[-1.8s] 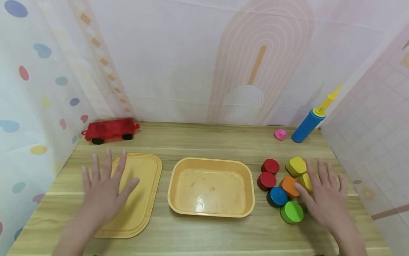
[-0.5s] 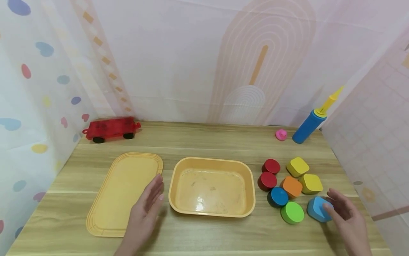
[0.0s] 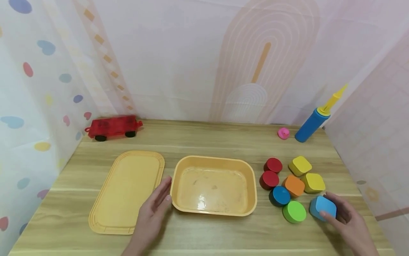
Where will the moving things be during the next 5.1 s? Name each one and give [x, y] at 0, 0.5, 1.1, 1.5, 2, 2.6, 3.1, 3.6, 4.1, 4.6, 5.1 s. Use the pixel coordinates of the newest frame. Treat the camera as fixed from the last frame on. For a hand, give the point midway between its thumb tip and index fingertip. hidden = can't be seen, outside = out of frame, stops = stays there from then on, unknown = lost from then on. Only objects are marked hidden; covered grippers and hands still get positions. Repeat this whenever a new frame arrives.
light blue rounded square block: [323, 208] [323, 208] [325, 209] [330, 207] [331, 201] [316, 187] [274, 180] [240, 180] [224, 176] [213, 174] [205, 178]
left hand: [162, 185] [166, 185] [166, 186] [174, 191] [174, 193] [177, 195] [176, 194] [172, 189] stops
right hand: [310, 198] [311, 202] [315, 204] [320, 203] [322, 198] [307, 185] [265, 178] [231, 179] [216, 175] [205, 173] [197, 179]

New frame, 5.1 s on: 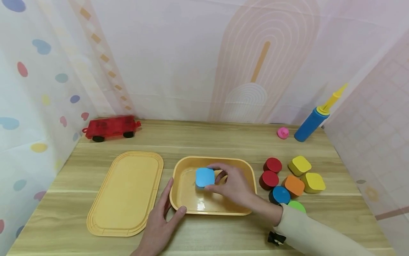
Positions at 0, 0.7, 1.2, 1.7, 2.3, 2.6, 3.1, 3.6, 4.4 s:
light blue rounded square block: [205, 178] [199, 180] [196, 175] [193, 172] stops
right hand: [197, 180] [191, 178] [191, 174] [188, 172] [187, 171] [187, 172] [188, 172] [192, 174] [222, 169]

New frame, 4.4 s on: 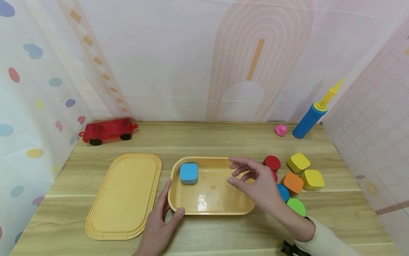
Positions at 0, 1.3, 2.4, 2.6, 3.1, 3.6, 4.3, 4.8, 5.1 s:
yellow rounded square block: [313, 179] [313, 179] [313, 179] [313, 179] [313, 179] [312, 179] [314, 180] [325, 174] [327, 171]
right hand: [219, 169] [283, 163] [307, 164] [305, 167] [303, 172] [304, 176] [306, 177] [318, 173] [320, 169]

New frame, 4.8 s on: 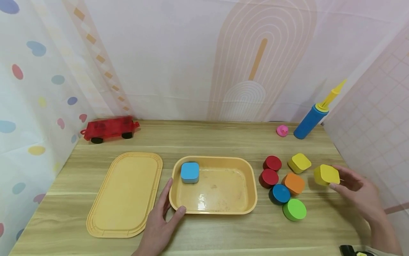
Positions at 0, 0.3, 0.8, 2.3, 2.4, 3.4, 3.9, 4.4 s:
yellow rounded square block: [327, 175] [328, 171] [319, 167] [249, 181] [243, 181] [219, 179] [213, 179] [210, 177]
right hand: [318, 173] [321, 170] [312, 167] [242, 179] [235, 179] [211, 178] [204, 178] [203, 177]

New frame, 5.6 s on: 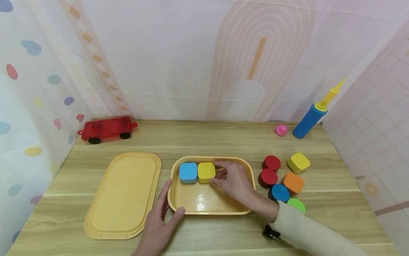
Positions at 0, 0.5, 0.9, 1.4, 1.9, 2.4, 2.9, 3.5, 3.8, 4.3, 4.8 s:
right hand: [202, 172] [203, 170] [206, 170] [216, 167] [235, 161] [259, 157] [282, 154] [295, 153] [291, 157] [290, 162] [292, 160]

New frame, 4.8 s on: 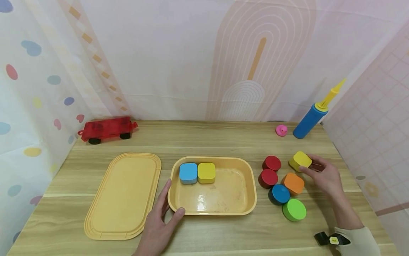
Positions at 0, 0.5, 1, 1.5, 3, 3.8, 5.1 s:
yellow rounded square block: [300, 161] [305, 157] [303, 155] [291, 156] [240, 174] [229, 180] [224, 173]
right hand: [292, 161] [297, 156] [295, 154] [285, 157] [232, 173] [221, 178] [217, 172]

